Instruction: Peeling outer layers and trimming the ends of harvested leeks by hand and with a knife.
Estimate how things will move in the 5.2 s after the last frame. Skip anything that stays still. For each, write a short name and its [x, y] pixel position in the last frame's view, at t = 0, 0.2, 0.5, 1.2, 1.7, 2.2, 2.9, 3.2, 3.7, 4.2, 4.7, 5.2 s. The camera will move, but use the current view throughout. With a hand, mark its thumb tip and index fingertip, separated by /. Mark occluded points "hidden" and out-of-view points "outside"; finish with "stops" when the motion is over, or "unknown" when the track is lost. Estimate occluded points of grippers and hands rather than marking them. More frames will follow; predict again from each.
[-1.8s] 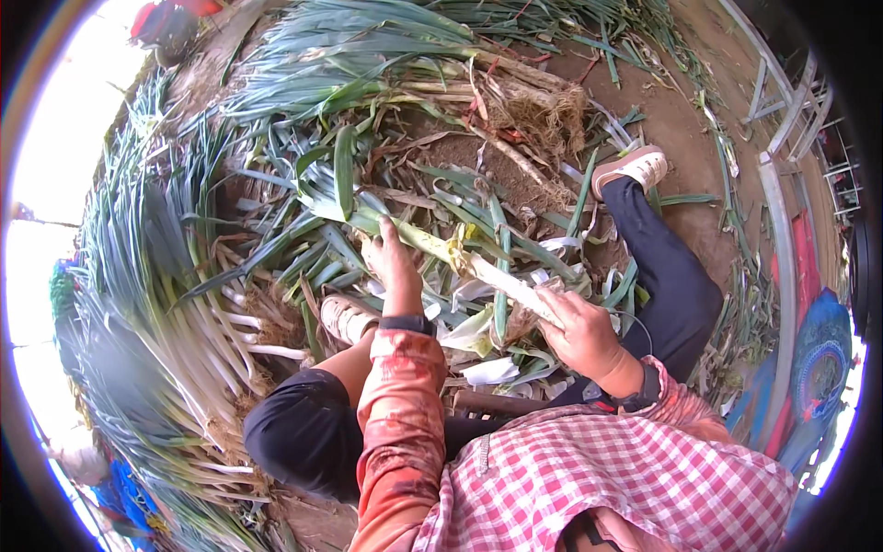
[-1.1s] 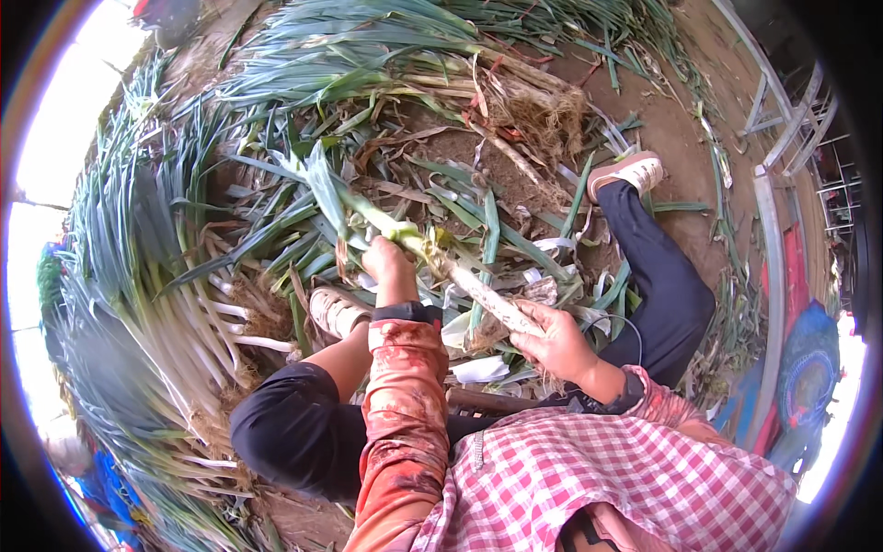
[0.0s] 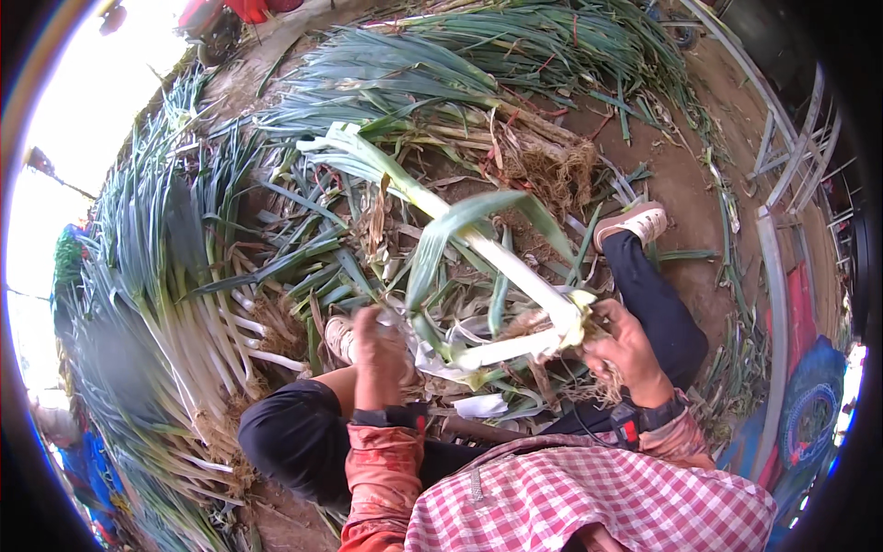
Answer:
leek with green leaves: [448, 218] [454, 234] [448, 245] [455, 210] [425, 242] [397, 250] [401, 233] [405, 219] [400, 248] [411, 277] [425, 267] [416, 263]
left hand: [371, 311]/[370, 305] [371, 241]/[343, 239] [248, 243]/[254, 250] [352, 195]/[360, 196] [342, 207]/[350, 220] [338, 175]/[347, 182] [311, 212]/[373, 199] [487, 402]/[492, 387] [442, 270]/[441, 274] [452, 296]/[447, 303] [532, 347]/[531, 343] [429, 302]/[435, 303]
right hand: [594, 347]/[595, 319] [615, 378]/[617, 347] [618, 389]/[618, 357] [582, 375]/[585, 345] [608, 395]/[604, 363] [543, 400]/[539, 363] [524, 368]/[524, 332] [513, 340]/[518, 310] [516, 342]/[516, 319] [513, 356]/[506, 335] [508, 340]/[518, 321] [498, 347]/[505, 337]

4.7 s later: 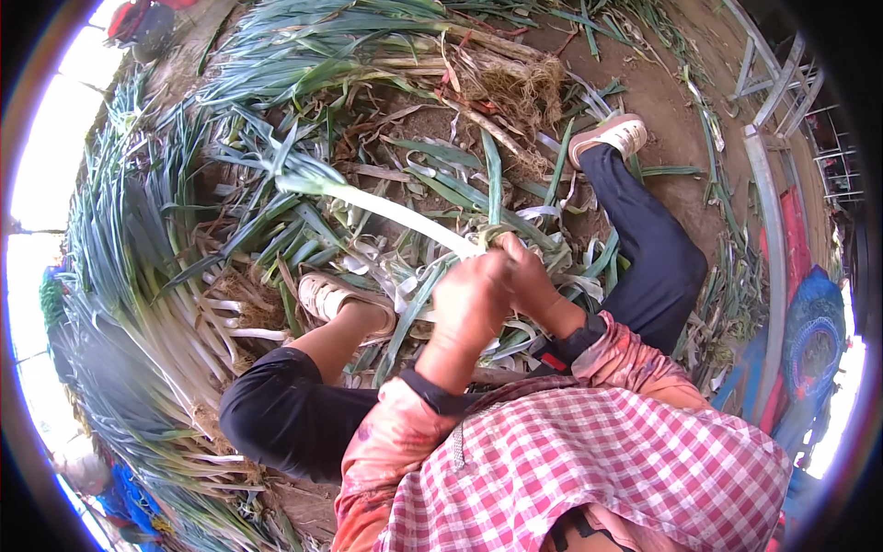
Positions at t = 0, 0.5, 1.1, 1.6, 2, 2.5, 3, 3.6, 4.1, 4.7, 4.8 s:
leek with green leaves: [379, 207] [370, 204] [361, 214] [345, 234] [346, 227] [348, 233] [324, 241] [356, 233] stops
left hand: [510, 277]/[507, 273] [392, 243]/[400, 244] [412, 241]/[416, 242] [351, 236]/[366, 232] [359, 230]/[377, 222] [355, 228]/[365, 228] [340, 237]/[348, 242] [420, 251]/[412, 250] stops
right hand: [484, 272]/[492, 249] [473, 281]/[480, 269] [442, 234]/[444, 208] [480, 297]/[491, 302] [456, 248]/[452, 203] [459, 316]/[462, 312] [599, 316]/[600, 322] [394, 252]/[400, 247] [397, 251]/[401, 248] [388, 246]/[395, 245] [391, 241]/[401, 238]

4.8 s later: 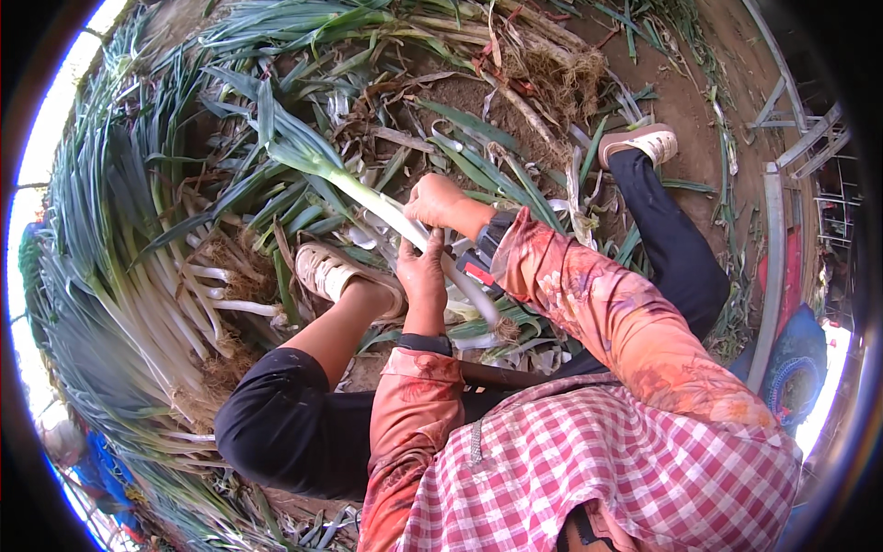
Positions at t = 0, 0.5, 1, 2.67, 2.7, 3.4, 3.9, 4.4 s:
leek with green leaves: [375, 204] [369, 212] [383, 203] [391, 184] [388, 185] [397, 201] [159, 172] hidden
left hand: [440, 231]/[429, 227] [411, 230]/[413, 235] [423, 219]/[416, 223] [432, 213]/[424, 226] [428, 213]/[420, 228] [394, 196]/[411, 191] [138, 115]/[149, 136] [78, 322]/[80, 304]
right hand: [411, 214]/[420, 211] [509, 177]/[508, 181] [461, 288]/[474, 260] [477, 278]/[484, 257] [471, 286]/[477, 272] [548, 328]/[534, 299] [573, 241]/[563, 251] [556, 245]/[552, 252]

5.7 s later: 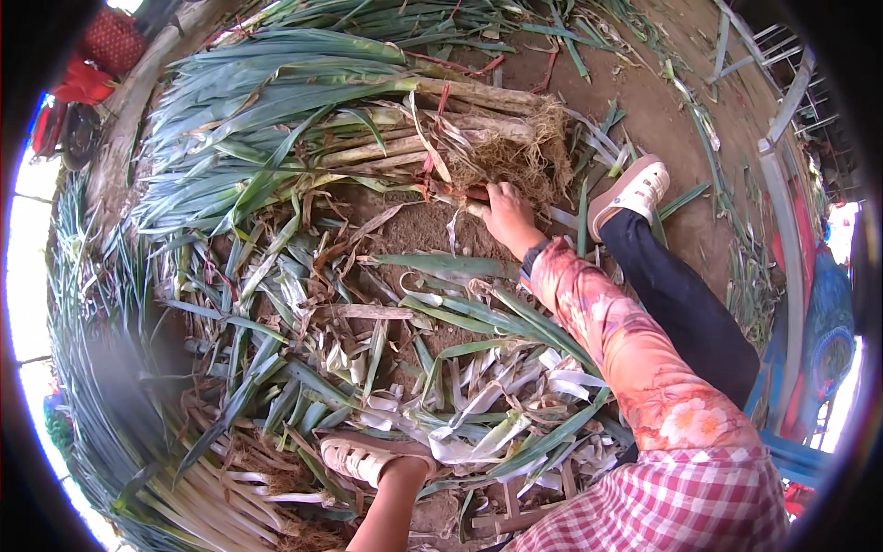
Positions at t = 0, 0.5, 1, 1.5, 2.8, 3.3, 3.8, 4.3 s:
leek with green leaves: [421, 190] [420, 238] hidden outside outside outside hidden outside
left hand: outside outside [411, 517]/[406, 480] [315, 455]/[322, 422] [481, 420]/[464, 414] [331, 435]/[353, 428] [490, 403]/[492, 397] [335, 445]/[370, 436]
right hand: [489, 213]/[495, 186] [466, 268]/[475, 252] [580, 484]/[583, 479] [580, 481]/[582, 453] [555, 432]/[532, 405] [595, 510]/[587, 482] [565, 482]/[540, 476] [625, 487]/[595, 492]

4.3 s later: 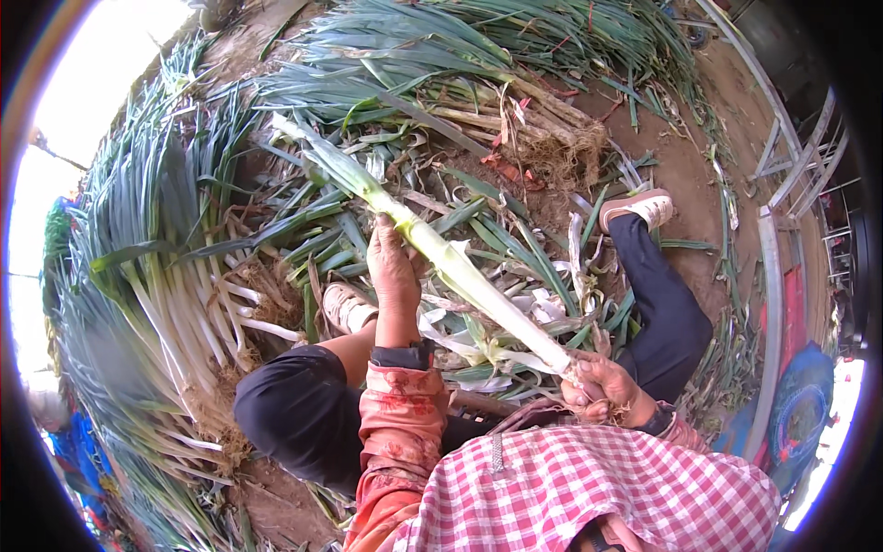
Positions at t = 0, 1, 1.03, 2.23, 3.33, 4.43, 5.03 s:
leek with green leaves: [428, 241] [481, 200] [482, 200] [422, 255] [346, 257] [334, 223] [349, 232]
white strip of leek peel: hidden hidden hidden hidden [477, 238] [447, 330] [455, 258]
left hand: [381, 218]/[406, 228] [582, 355]/[582, 353] [586, 365]/[587, 364] [543, 283]/[528, 283] [366, 246]/[375, 257] [355, 226]/[375, 210] [374, 236]/[410, 240]
right hand: [586, 362]/[559, 356] [557, 309]/[550, 286] [559, 306]/[553, 281] [529, 341]/[528, 316] [489, 247]/[475, 269] [432, 300]/[434, 301] [473, 258]/[470, 272]

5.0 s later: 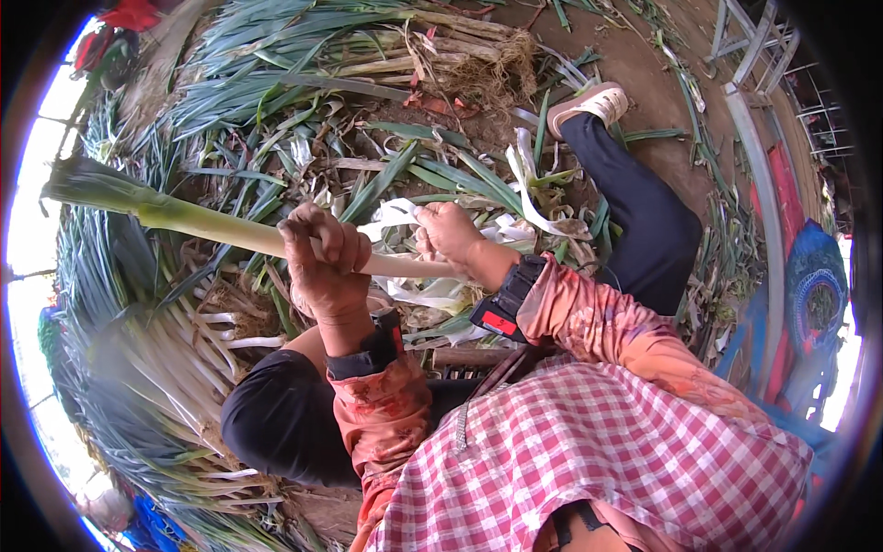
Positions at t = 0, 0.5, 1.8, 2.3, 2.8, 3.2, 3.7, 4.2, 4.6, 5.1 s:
leek with green leaves: [255, 237] [276, 198] [457, 78] [505, 69] [330, 62] [156, 238] [242, 256] [130, 338] hidden hidden
white strip of leek peel: [395, 215] [493, 235] hidden hidden hidden hidden hidden hidden hidden hidden
left hand: [281, 231]/[319, 221] [339, 203]/[356, 224] [455, 231]/[436, 232] [495, 250]/[474, 252] [398, 220]/[383, 221] [181, 325]/[181, 327] [300, 344]/[300, 347] [220, 409]/[218, 409] [183, 439]/[175, 440] [334, 385]/[328, 380]
right hand: [414, 209]/[415, 224] [499, 213]/[518, 218] [431, 18]/[443, 49] outside/[497, 11] [444, 171]/[439, 189] [432, 232]/[439, 240] [465, 252]/[474, 262] [441, 281]/[452, 286] [408, 252]/[413, 230] [288, 242]/[270, 197]

